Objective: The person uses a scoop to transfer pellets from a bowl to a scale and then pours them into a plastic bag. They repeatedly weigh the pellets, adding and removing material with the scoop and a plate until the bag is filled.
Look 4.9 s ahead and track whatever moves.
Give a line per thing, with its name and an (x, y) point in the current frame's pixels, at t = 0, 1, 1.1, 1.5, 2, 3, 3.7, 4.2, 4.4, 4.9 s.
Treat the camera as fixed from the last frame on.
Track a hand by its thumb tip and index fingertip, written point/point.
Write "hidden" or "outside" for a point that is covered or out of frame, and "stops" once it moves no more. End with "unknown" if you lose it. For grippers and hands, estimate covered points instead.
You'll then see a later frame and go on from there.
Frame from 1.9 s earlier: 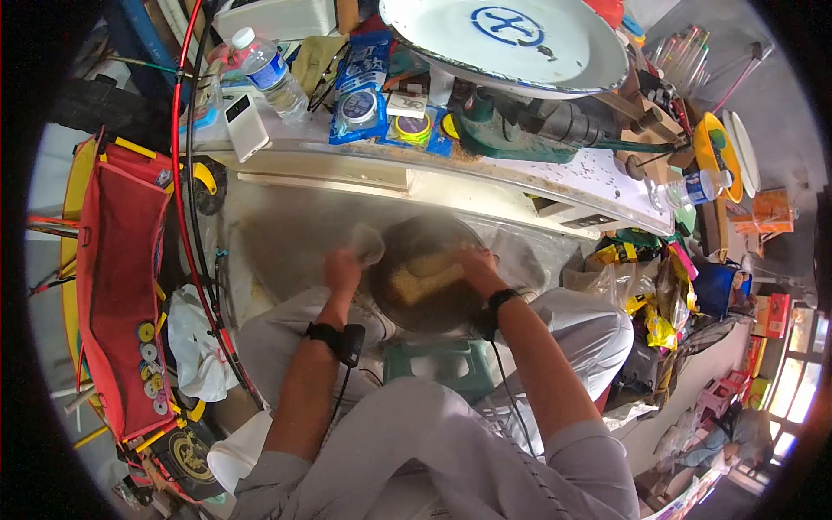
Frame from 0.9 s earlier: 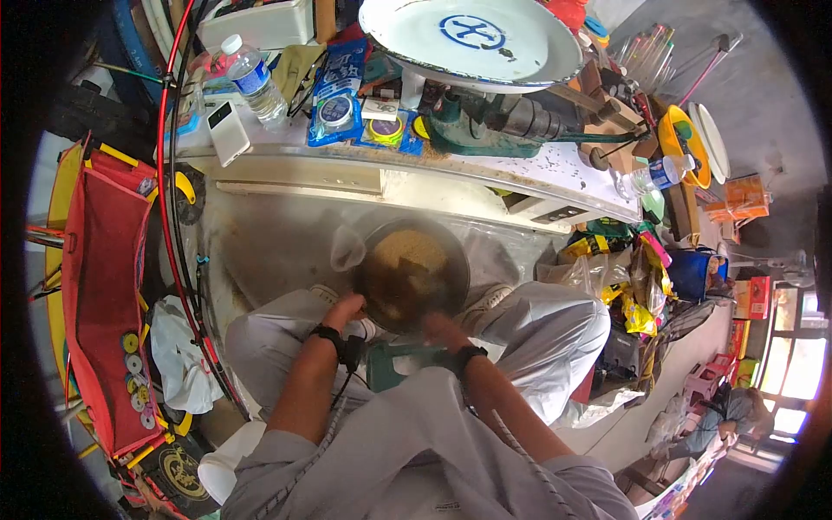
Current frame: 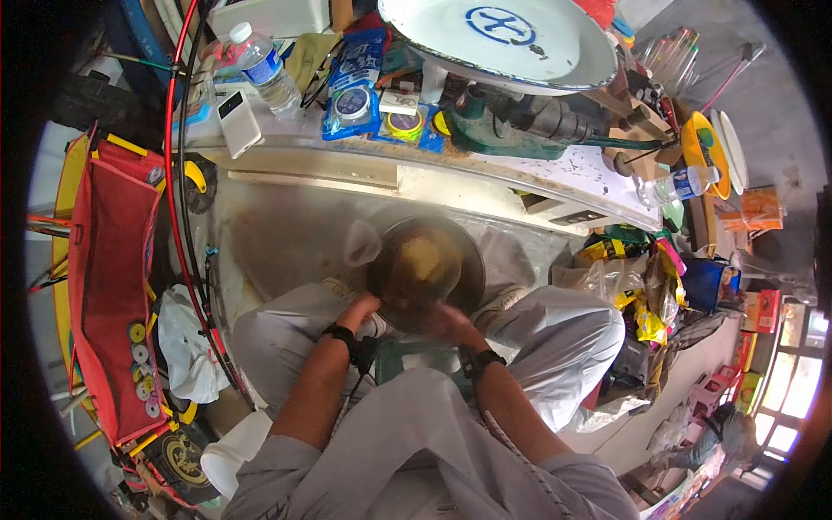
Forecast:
clear plastic scoop: (426, 266) (775, 220) (747, 106) outside outside outside outside (686, 241) (568, 295) (485, 306)
left hand: (381, 301)/(377, 309) (307, 291)/(294, 283) (307, 288)/(296, 279) (293, 292)/(287, 282) (289, 294)/(285, 285) (293, 291)/(287, 282) (297, 291)/(291, 284) (303, 270)/(303, 264) (325, 188)/(334, 172) (421, 28)/(425, 33)
right hand: (440, 299)/(438, 310) (769, 339)/(744, 355) (756, 237)/(744, 268) (637, 78)/(646, 109) (567, 24)/(579, 50) (602, 53)/(606, 69) (683, 88)/(683, 79) (652, 327)/(641, 319) (540, 361)/(537, 354) (493, 344)/(481, 358)

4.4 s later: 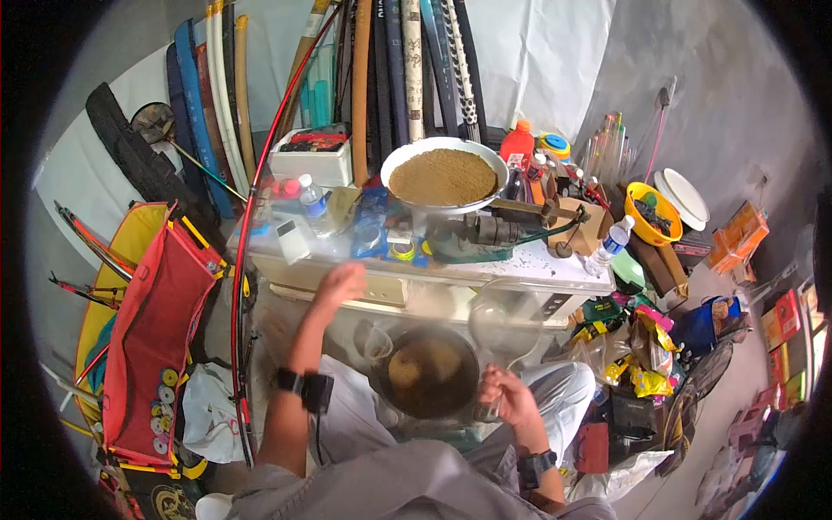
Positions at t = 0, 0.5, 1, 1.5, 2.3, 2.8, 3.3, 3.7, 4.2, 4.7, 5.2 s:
clear plastic scoop: (504, 325) (461, 358) (452, 352) (435, 346) (436, 355) (437, 354) (436, 359) (437, 361) (432, 362) (430, 363) (439, 360)
white enamel plate with blue emblem: (445, 175) (442, 175) (388, 174) (355, 336) (376, 350) (385, 354) (387, 359) (391, 359) (391, 357) (400, 353) (431, 360)
left hand: (356, 271)/(360, 267) (401, 188)/(405, 190) (338, 200)/(346, 190) (319, 383)/(324, 367) (360, 387)/(362, 375) (373, 387)/(363, 369) (381, 391)/(364, 374) (387, 391)/(370, 378) (391, 391)/(375, 376) (397, 390)/(384, 371) (433, 397)/(422, 376)
right hand: (497, 376)/(493, 371) (471, 387)/(464, 400) (485, 372)/(461, 393) (435, 388)/(433, 387) (431, 392)/(429, 385) (436, 394)/(435, 390) (434, 392)/(438, 395) stops

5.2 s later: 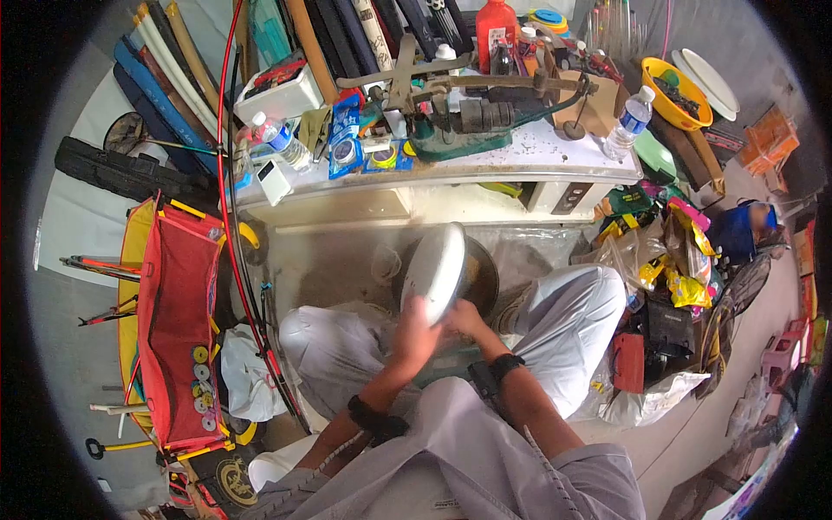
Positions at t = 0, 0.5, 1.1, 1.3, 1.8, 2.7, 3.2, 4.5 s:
clear plastic scoop: (444, 273) (454, 269) (437, 279) (444, 277) (439, 278) (447, 273) (441, 271) (482, 242)
white enamel plate with blue emblem: (435, 274) (353, 266) (393, 51) (397, 55) (402, 65) stops
small clear plastic bag: (385, 264) (385, 264) (385, 264) (385, 264) (385, 264) (376, 259) (377, 259) (447, 260)
left hand: (435, 320)/(418, 299) (281, 283)/(292, 275) (346, 79)/(365, 88) (345, 85)/(365, 94) (352, 96)/(366, 104) (380, 272)/(375, 268) (373, 268)/(367, 255) (454, 272)/(434, 239)
right hand: (445, 308)/(450, 315) (448, 305)/(452, 315) (451, 316)/(455, 322) (455, 312)/(458, 322) (450, 312)/(454, 322) (451, 313)/(454, 315) (449, 307)/(453, 315) (490, 312)/(502, 313)

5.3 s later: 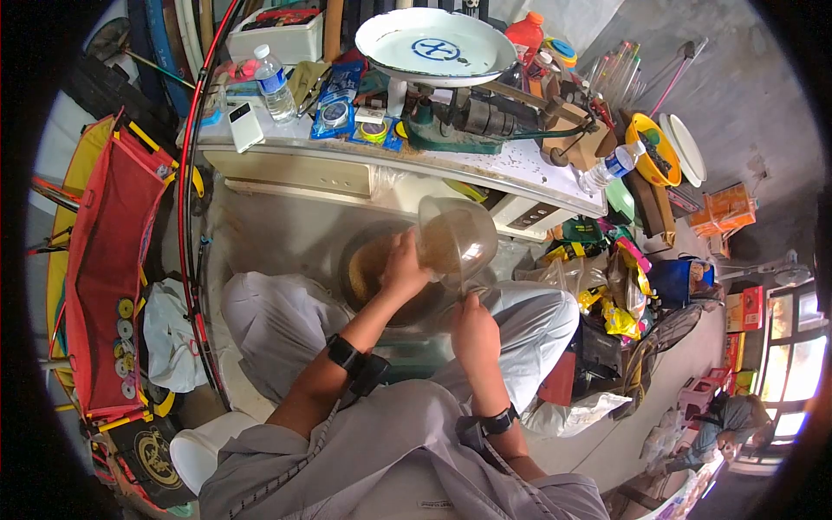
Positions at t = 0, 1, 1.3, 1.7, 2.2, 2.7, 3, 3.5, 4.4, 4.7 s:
clear plastic scoop: (458, 239) (433, 236) (436, 228) (458, 244) (424, 265) (402, 256) (394, 253) (373, 273) stops
small clear plastic bag: (424, 252) (409, 250) (400, 245) (332, 234) (331, 251) stops
left hand: (424, 268)/(413, 228) (431, 259)/(415, 224) (408, 252)/(396, 222) (336, 233)/(326, 209) (327, 257)/(324, 234) (327, 245)/(323, 236) (234, 257)/(229, 245) (231, 262)/(224, 253) stops
right hand: (458, 306)/(469, 307) (440, 307)/(461, 278) (439, 305)/(456, 276) (464, 285)/(464, 297) (438, 296)/(436, 310) (401, 294)/(406, 276) (386, 287)/(391, 286) (399, 296)/(395, 282) (394, 298)/(401, 299) (399, 288)/(402, 303)

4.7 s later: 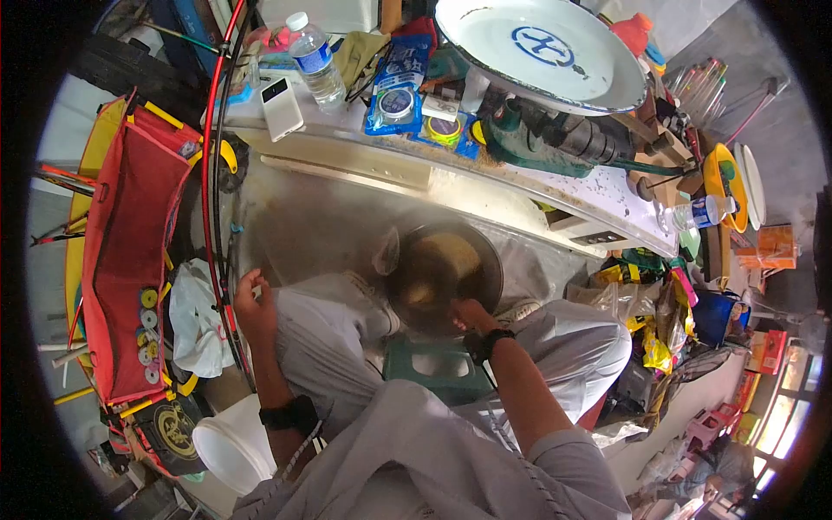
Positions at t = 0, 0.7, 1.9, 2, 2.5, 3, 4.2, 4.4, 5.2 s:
clear plastic scoop: (424, 282) (531, 269) outside outside (655, 18) outside (519, 301) (512, 294) (479, 284)
white enamel plate with blue emblem: (541, 48) (541, 48) (541, 48) (541, 48) (541, 48) (541, 48) outside outside (388, 282)
left hand: (264, 283)/(256, 271) (290, 277)/(281, 267) (286, 278)/(280, 277) (286, 279)/(280, 278) (289, 276)/(285, 275) (285, 284)/(280, 278) outside (242, 43)/(292, 14) (356, 347)/(360, 322)
right hand: (451, 301)/(451, 316) (564, 351)/(545, 354) (613, 45)/(625, 70) (621, 47)/(629, 68) (692, 115)/(695, 128) (678, 103)/(684, 89) (519, 335)/(498, 351) (515, 340)/(493, 352) (470, 339)/(466, 326)

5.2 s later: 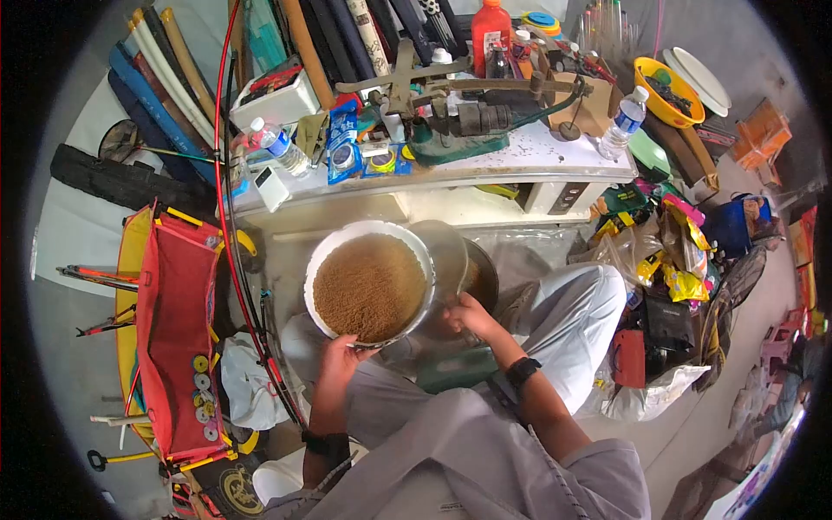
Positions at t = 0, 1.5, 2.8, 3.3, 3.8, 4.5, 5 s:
clear plastic scoop: (443, 264) (451, 270) (459, 274) (449, 272) (448, 278) (439, 270) (440, 269)
white enamel plate with blue emblem: (370, 283) (400, 281) (436, 272) (357, 267) (385, 64) (397, 72) (399, 73)
left hand: (353, 335)/(358, 320) (392, 319)/(373, 304) (437, 321)/(418, 295) (280, 283)/(288, 273) (320, 89)/(337, 94) (345, 99)/(358, 107) (333, 151)/(347, 159)
right hand: (452, 312)/(446, 303) (449, 313)/(454, 303) (451, 312)/(456, 320) (452, 309)/(454, 312) (457, 316)/(457, 319) (451, 310)/(453, 312) (452, 308)/(452, 307)

